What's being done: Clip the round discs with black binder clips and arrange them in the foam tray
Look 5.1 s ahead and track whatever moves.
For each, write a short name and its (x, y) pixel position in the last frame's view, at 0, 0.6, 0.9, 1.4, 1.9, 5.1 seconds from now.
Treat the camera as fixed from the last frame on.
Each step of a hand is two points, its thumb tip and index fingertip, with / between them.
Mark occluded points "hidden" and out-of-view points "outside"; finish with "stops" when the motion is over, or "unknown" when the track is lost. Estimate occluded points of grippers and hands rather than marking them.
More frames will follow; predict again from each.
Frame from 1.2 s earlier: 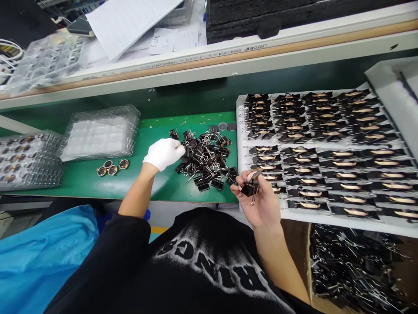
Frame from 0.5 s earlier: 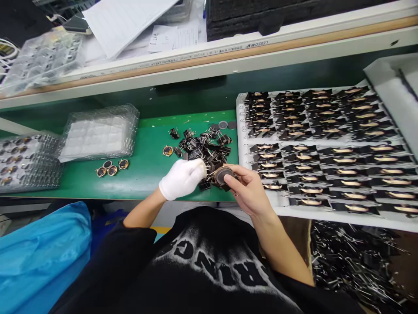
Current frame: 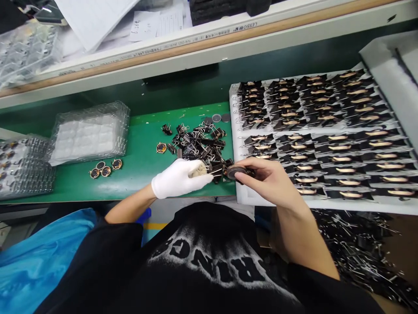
round gold-rimmed disc with a clip attached: (236, 171) (241, 180) (242, 201) (269, 191) (266, 185) (265, 190)
black binder clip: (220, 172) (226, 184) (229, 205) (258, 191) (256, 184) (256, 189)
left hand: (212, 177)/(198, 179) (217, 189)/(206, 188) (232, 192)/(227, 202) (263, 195)/(255, 184) (258, 192)/(253, 183) (176, 202)/(189, 187)
right hand: (233, 174)/(231, 170) (234, 184)/(230, 180) (245, 215)/(234, 215) (281, 197)/(291, 191) (281, 192)/(282, 192) unknown

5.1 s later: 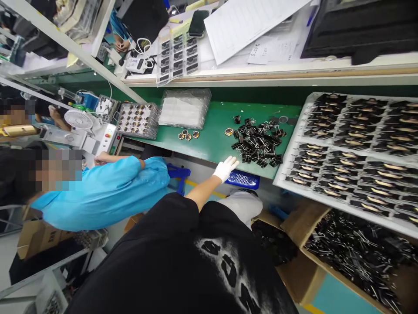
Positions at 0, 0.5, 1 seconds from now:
left hand: (227, 168)/(238, 162) (235, 171)/(240, 159) (253, 172)/(248, 166)

